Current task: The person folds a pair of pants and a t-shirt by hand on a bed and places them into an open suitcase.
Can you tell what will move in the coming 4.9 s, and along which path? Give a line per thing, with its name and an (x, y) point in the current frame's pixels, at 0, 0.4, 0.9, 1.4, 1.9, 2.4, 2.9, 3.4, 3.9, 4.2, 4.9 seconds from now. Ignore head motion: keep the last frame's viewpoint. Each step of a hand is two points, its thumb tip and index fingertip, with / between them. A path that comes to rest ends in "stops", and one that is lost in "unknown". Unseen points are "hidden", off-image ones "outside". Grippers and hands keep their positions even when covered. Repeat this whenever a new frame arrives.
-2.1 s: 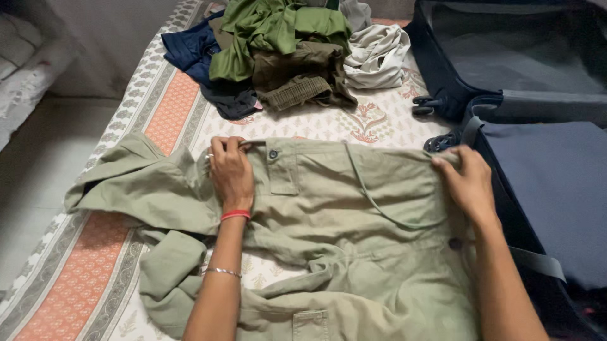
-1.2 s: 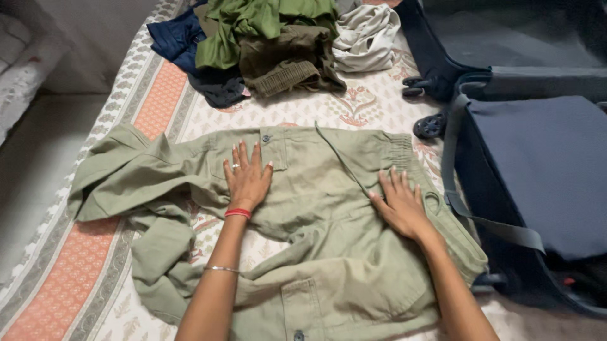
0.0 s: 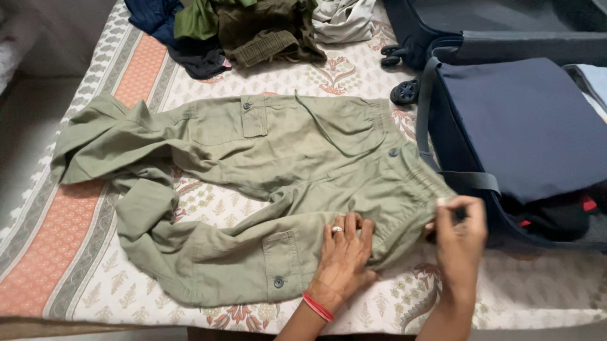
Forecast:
sage green cargo pants: (261, 175) (262, 177) (260, 173) (259, 163) (257, 131) (252, 141) (277, 167) (266, 161) (245, 142) (264, 157) (276, 164)
left hand: (376, 270)/(370, 224) (370, 285)/(378, 271) (346, 256)/(358, 231) (288, 245)/(286, 231) (246, 65)/(249, 62) (328, 187)/(309, 135) (367, 222)/(360, 195) (199, 185)/(177, 162) (133, 90)/(131, 90) (205, 117)/(204, 106) (249, 110)/(246, 107)
right hand: (438, 203)/(445, 205) (466, 200)/(478, 201) (460, 218)/(467, 189) (413, 162)/(410, 153) (380, 90)/(407, 79) (381, 150)/(404, 153) (414, 178)/(441, 176) (271, 210)/(263, 201) (251, 188)/(249, 167) (234, 218)/(234, 204) (360, 120)/(372, 119)

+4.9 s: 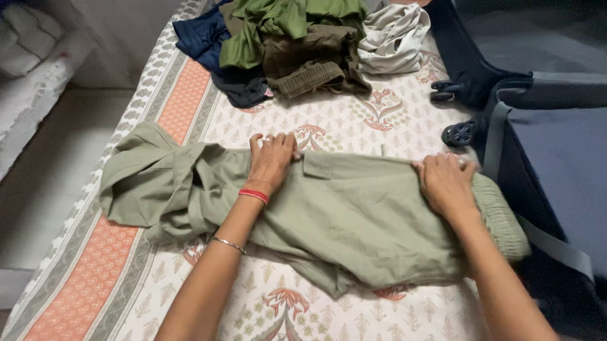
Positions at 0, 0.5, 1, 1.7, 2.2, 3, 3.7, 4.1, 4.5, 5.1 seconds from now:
sage green cargo pants: (318, 208) (322, 201) (317, 203) (320, 201) (331, 218) (309, 219) (304, 201) (265, 189) (265, 188) (262, 196)
left hand: (295, 149)/(292, 146) (272, 151)/(267, 136) (283, 228)/(288, 222) (256, 236)/(255, 229) (146, 183)/(114, 179) (124, 183)/(121, 167) (210, 161)/(192, 156) (111, 181)/(114, 178) (112, 191)/(75, 176) (56, 201)/(56, 205)
right hand: (415, 167)/(427, 166) (429, 150)/(447, 157) (373, 256)/(377, 244) (364, 244)/(355, 230) (413, 273)/(403, 255) (213, 213)/(213, 190) (235, 158)/(227, 168) (308, 111)/(283, 95) (309, 109)/(301, 92) (287, 124)/(283, 102)

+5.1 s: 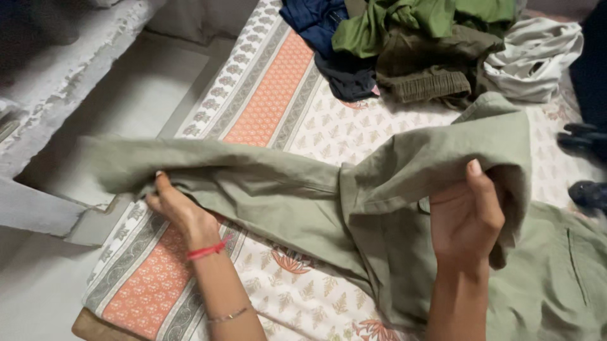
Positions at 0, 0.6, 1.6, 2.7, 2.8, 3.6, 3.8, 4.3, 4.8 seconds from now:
sage green cargo pants: (398, 237) (397, 245) (387, 234) (396, 230) (398, 231) (389, 228) (392, 230) (392, 241) (409, 251)
left hand: (159, 176)/(153, 177) (165, 155)/(111, 150) (238, 159)/(170, 132) (148, 144)/(146, 137) (162, 137)/(171, 141) (196, 139)/(158, 126) (306, 161)/(302, 139) (318, 174)/(324, 162) (403, 247)/(403, 208)
right hand: (474, 171)/(468, 140) (437, 182)/(457, 144) (241, 207)/(248, 188) (355, 261)/(354, 256) (332, 256)/(329, 250) (325, 252)/(325, 243) (364, 283)/(369, 252) outside/(459, 319) outside/(474, 338)

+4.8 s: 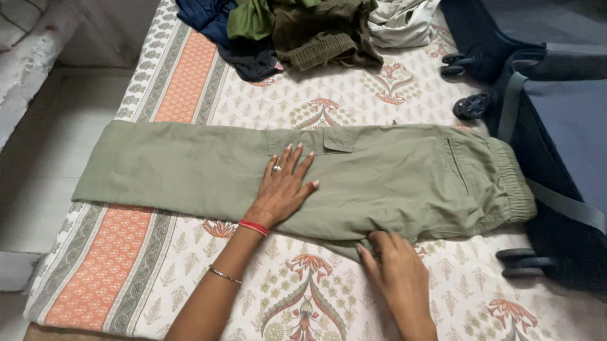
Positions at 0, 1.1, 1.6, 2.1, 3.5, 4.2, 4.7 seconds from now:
sage green cargo pants: (318, 185) (320, 190) (325, 191) (335, 187) (359, 182) (299, 172) (283, 179)
left hand: (318, 185)/(311, 154) (305, 176)/(300, 146) (423, 195)/(401, 156) (410, 183)/(393, 150) (224, 119)/(272, 107) (174, 134)/(170, 132) (225, 124)/(212, 101)
right hand: (363, 248)/(375, 236) (432, 237)/(432, 229) (502, 210)/(486, 208) (516, 182)/(507, 165) (296, 170)/(294, 122) (173, 177)/(180, 138) (296, 179)/(315, 148)

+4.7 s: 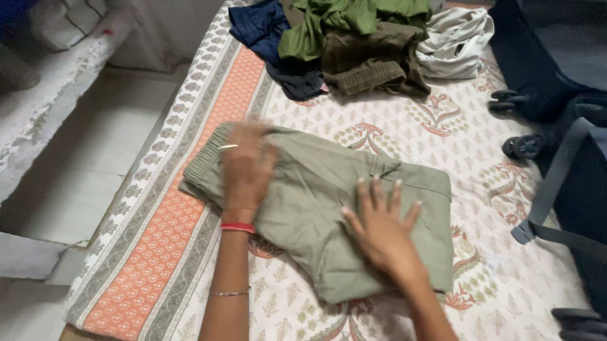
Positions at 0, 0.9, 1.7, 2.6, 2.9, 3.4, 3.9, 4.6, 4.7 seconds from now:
sage green cargo pants: (327, 208) (333, 216) (385, 198) outside (446, 220) (444, 210) (436, 208) (431, 208) (431, 208)
left hand: (275, 148)/(265, 124) (328, 193)/(315, 157) (298, 165)/(270, 145) (531, 54)/(523, 19) (393, 203)/(396, 205) (403, 193)/(383, 173) (442, 194)/(446, 160) (438, 195)/(437, 161) (438, 195)/(438, 162)
right hand: (341, 211)/(361, 180) (322, 171)/(331, 147) (396, 116)/(386, 127) outside (535, 226)/(503, 239) (503, 204)/(514, 194) (448, 182)/(461, 156) (438, 182)/(449, 158) (438, 182)/(449, 158)

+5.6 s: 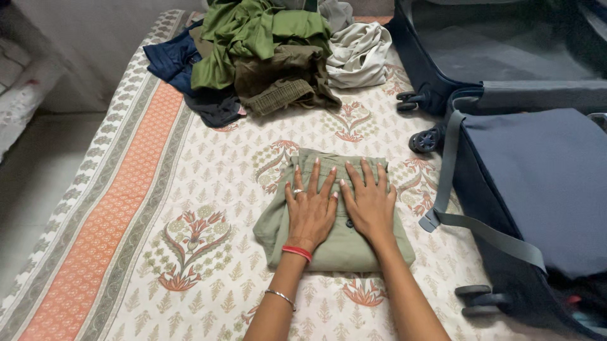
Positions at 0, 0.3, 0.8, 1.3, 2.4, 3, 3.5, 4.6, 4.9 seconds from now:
sage green cargo pants: (337, 213) (337, 213) (336, 213) (337, 214) (342, 225) (380, 179) (364, 211) stops
left hand: (335, 196)/(333, 169) (335, 197)/(333, 169) (335, 198)/(333, 170) (336, 198)/(333, 170) (344, 205)/(344, 175) (301, 173)/(347, 169) (302, 183)/(331, 180) (319, 190)/(312, 165) (349, 202)/(335, 173)
right hand: (342, 186)/(348, 164) (342, 186)/(348, 165) (343, 186)/(349, 165) (347, 184)/(357, 166) (376, 204)/(370, 200) (375, 234)/(354, 190) (345, 204)/(363, 173) (377, 186)/(378, 168) (351, 205)/(361, 182)

